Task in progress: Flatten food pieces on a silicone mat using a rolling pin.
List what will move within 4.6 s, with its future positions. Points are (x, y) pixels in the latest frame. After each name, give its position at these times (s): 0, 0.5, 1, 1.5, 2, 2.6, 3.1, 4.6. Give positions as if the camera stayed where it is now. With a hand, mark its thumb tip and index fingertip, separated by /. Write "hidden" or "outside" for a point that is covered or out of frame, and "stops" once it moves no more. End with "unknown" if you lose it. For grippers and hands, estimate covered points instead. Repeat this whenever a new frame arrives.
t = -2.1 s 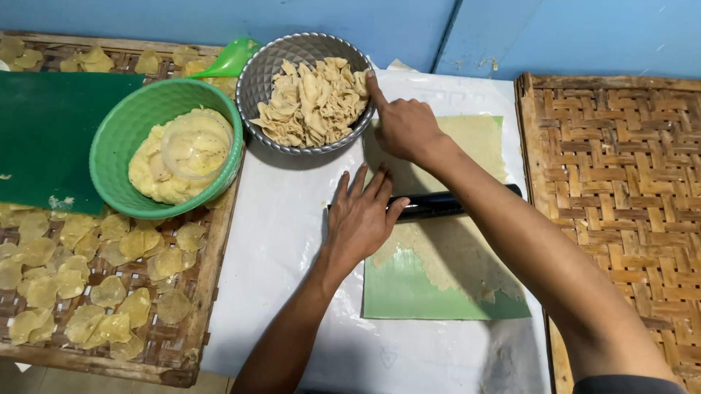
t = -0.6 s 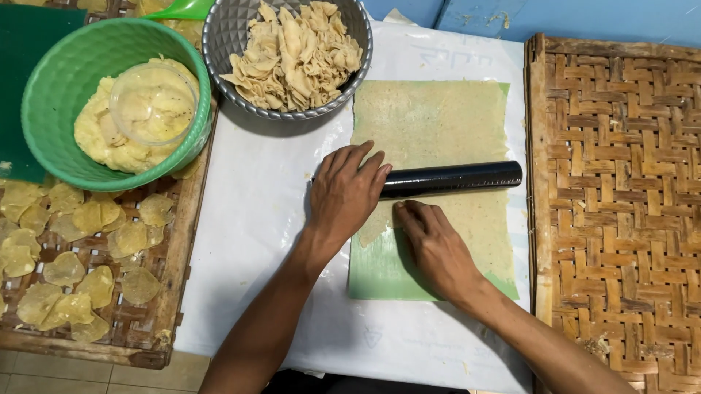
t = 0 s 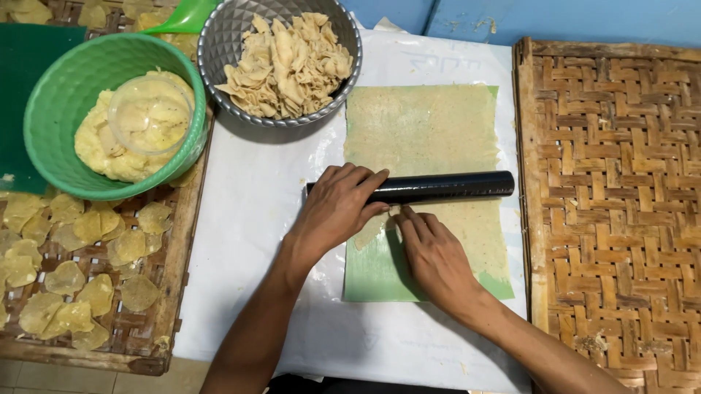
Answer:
black rolling pin: (411, 189) (416, 200) (419, 213) (417, 221) (410, 255) (412, 239) (411, 262) (408, 215)
left hand: (384, 206)/(387, 176) (387, 212)/(396, 188) (389, 226)/(403, 195) (392, 186)/(382, 150) (373, 267)/(363, 222) (388, 235)/(369, 183) (386, 283)/(370, 227) (389, 190)/(373, 156)
right hand: (409, 240)/(398, 220) (426, 186)/(440, 158) (427, 207)/(443, 165) (429, 192)/(455, 150) (421, 281)/(441, 235) (425, 236)/(441, 196) (413, 296)/(437, 241) (318, 71)/(312, 61)

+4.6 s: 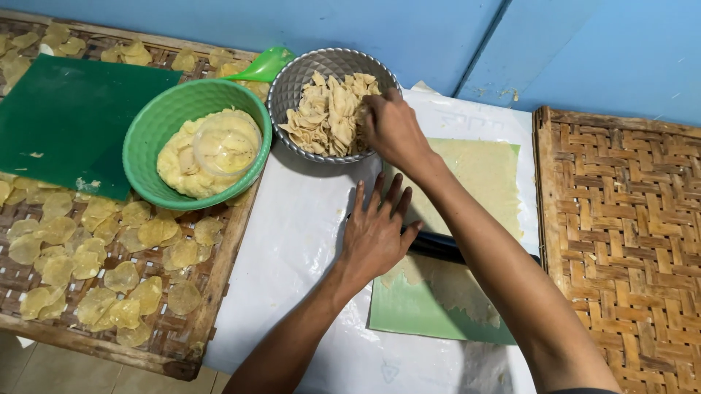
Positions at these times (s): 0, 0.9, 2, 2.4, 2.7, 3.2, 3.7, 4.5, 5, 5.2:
black rolling pin: (438, 245) (443, 248) (452, 254) (452, 257) (451, 264) (443, 253) (445, 251) (438, 282) (437, 319) (439, 325)
small beige dough scrap: hidden hidden (416, 267) (428, 267) (433, 265) (433, 265) (433, 265) (433, 265) hidden hidden
left hand: (423, 221)/(409, 190) (417, 225)/(403, 199) (425, 225)/(412, 200) (423, 236)/(413, 211) (403, 273)/(416, 243) (399, 267)/(411, 238) (412, 259)/(415, 224) (415, 271)/(401, 227) (392, 336)/(397, 305) (386, 329)/(385, 313)
right hand: (368, 117)/(364, 109) (379, 146)/(367, 109) (420, 290)/(411, 276) (407, 314)/(412, 283) (408, 352)/(420, 298) (443, 307)/(465, 245) (441, 223)/(464, 187) (437, 263)/(466, 219) (442, 353)/(459, 304) (445, 359)/(454, 316)

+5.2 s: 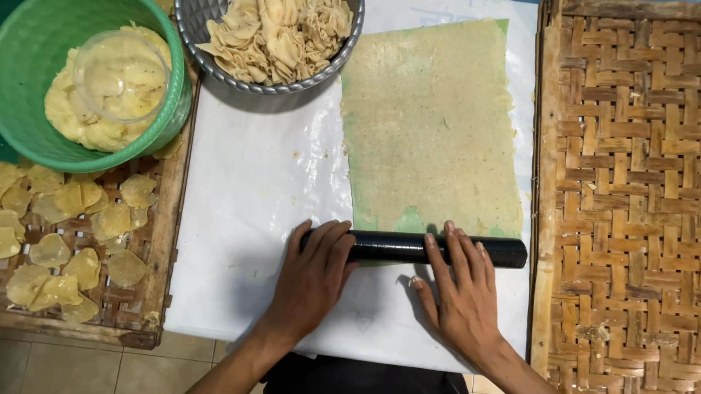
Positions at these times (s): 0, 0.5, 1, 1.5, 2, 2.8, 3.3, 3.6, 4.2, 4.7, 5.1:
black rolling pin: (412, 247) (405, 177) (413, 238) (387, 203) (408, 254) (409, 161) (424, 114) (423, 137) (425, 139) stops
green silicone mat with flattened dough: (430, 142) (430, 142) (430, 142) (430, 142) (430, 142) (426, 151) (429, 149) (425, 163) stops
left hand: (354, 256)/(351, 241) (336, 242)/(323, 215) (363, 274)/(358, 249) (337, 196)/(306, 152) (387, 316)/(364, 277) (359, 193)/(363, 159) (390, 156)/(375, 96) (397, 209)/(380, 149) (388, 168)/(377, 126) stops
right hand: (418, 279)/(429, 237) (390, 262)/(386, 245) (415, 242)/(414, 212) (369, 167)/(369, 119) (427, 282)/(433, 235) (467, 153)/(473, 122) (452, 74)/(469, 34) (452, 133)/(472, 87) (343, 31)/(341, 29) (350, 26)/(334, 15) (351, 26)/(345, 5)

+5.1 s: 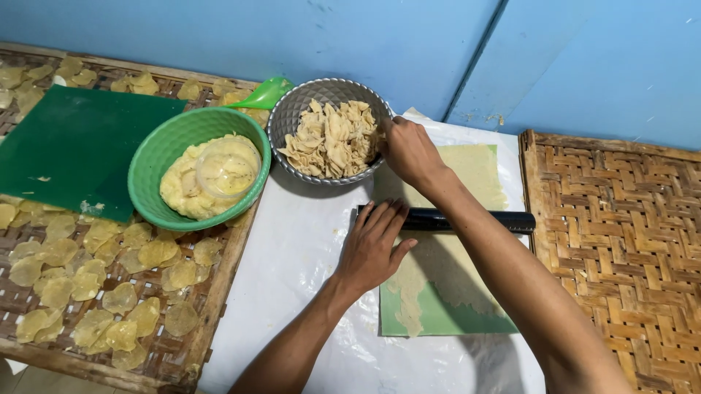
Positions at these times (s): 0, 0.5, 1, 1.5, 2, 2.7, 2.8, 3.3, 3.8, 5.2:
black rolling pin: (445, 220) (445, 218) (447, 221) (445, 225) (447, 227) (446, 232) (449, 244) (443, 283) (439, 280) (437, 341)
small beige dough scrap: hidden hidden hidden (410, 180) (429, 289) (437, 288) (439, 289) hidden hidden hidden
left hand: (415, 240)/(408, 210) (415, 239)/(408, 208) (415, 240)/(409, 209) (408, 245)/(406, 218) (410, 245)/(411, 214) (410, 246)/(410, 221) (407, 261)/(407, 233) (399, 293)/(406, 267) (413, 300)/(394, 251) (403, 369)/(396, 347)
right hand: (386, 145)/(382, 133) (376, 151)/(375, 139) (387, 153)/(388, 157) (407, 187)/(405, 161) (430, 294)/(431, 287) (457, 320)/(446, 285) (467, 323)/(452, 293) (458, 266)/(464, 235) (450, 270)/(461, 231) (462, 393)/(474, 342)

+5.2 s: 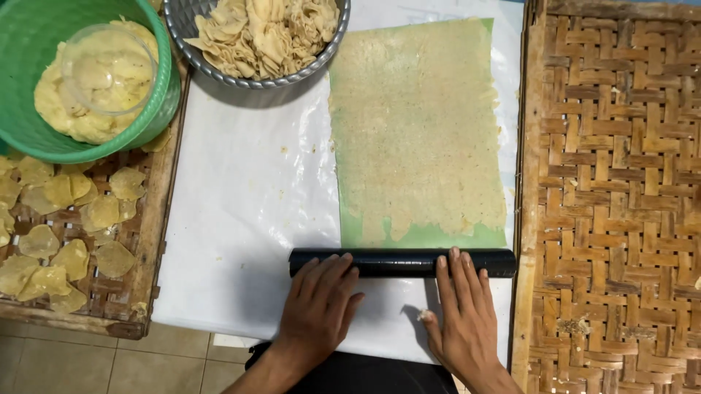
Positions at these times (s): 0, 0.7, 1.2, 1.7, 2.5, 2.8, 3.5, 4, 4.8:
black rolling pin: (402, 263) (401, 242) (395, 184) (397, 225) (398, 229) (395, 200) (393, 149) (389, 145) (390, 134)
green silicone mat with flattened dough: (417, 139) (417, 139) (417, 139) (417, 139) (417, 139) (411, 136) (413, 105) stops
left hand: (363, 294)/(356, 273) (373, 258)/(361, 228) (360, 140)/(333, 92) (375, 232)/(358, 183) (370, 241)/(359, 198) (358, 212)/(369, 178) (361, 155)/(363, 125) (360, 149)/(357, 118) (347, 140)/(336, 110)
right hand: (425, 309)/(442, 259) (423, 236)/(423, 202) (403, 121)/(422, 74) (409, 226)/(425, 174) (398, 265)/(428, 190) (400, 257)/(435, 172) (308, 41)/outside (320, 31)/(325, 34) (318, 53)/(313, 32)

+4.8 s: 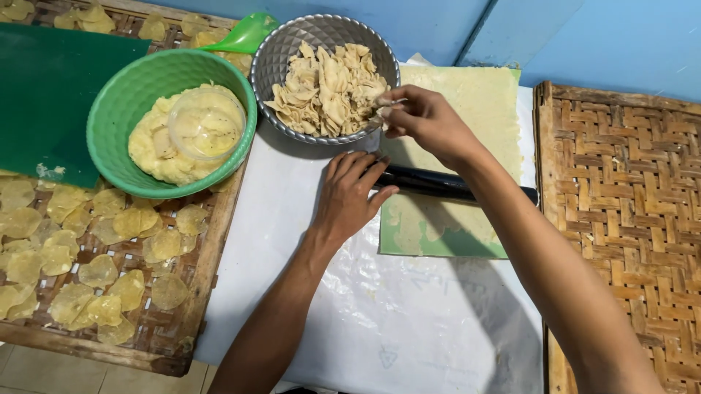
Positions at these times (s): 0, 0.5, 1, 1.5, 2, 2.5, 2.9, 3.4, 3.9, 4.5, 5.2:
black rolling pin: (434, 184) (441, 183) (441, 184) (443, 196) (444, 217) (445, 222) (447, 228) (443, 224) (446, 263) (444, 308) (443, 316)
small beige dough scrap: (387, 108) (434, 231) (431, 226) (441, 230) (441, 230) (441, 230) (441, 230) (441, 230) (441, 230) (441, 230) (428, 290)
left hand: (395, 187)/(387, 161) (398, 191)/(392, 159) (401, 194)/(395, 161) (398, 210)/(399, 178) (400, 229)/(398, 200) (415, 230)/(395, 187) (413, 241)/(396, 198) (417, 197)/(395, 167) (423, 277)/(403, 230) (388, 313)/(398, 309) (394, 315)/(397, 315)
right hand: (386, 115)/(379, 99) (423, 240)/(423, 230) (432, 244)/(421, 235) (442, 242)/(427, 218) (446, 203)/(448, 174) (439, 205)/(442, 170) (439, 217)/(454, 176) (448, 180)/(468, 150) (457, 262)/(467, 221) (473, 323)/(480, 291) (430, 295)/(418, 272)

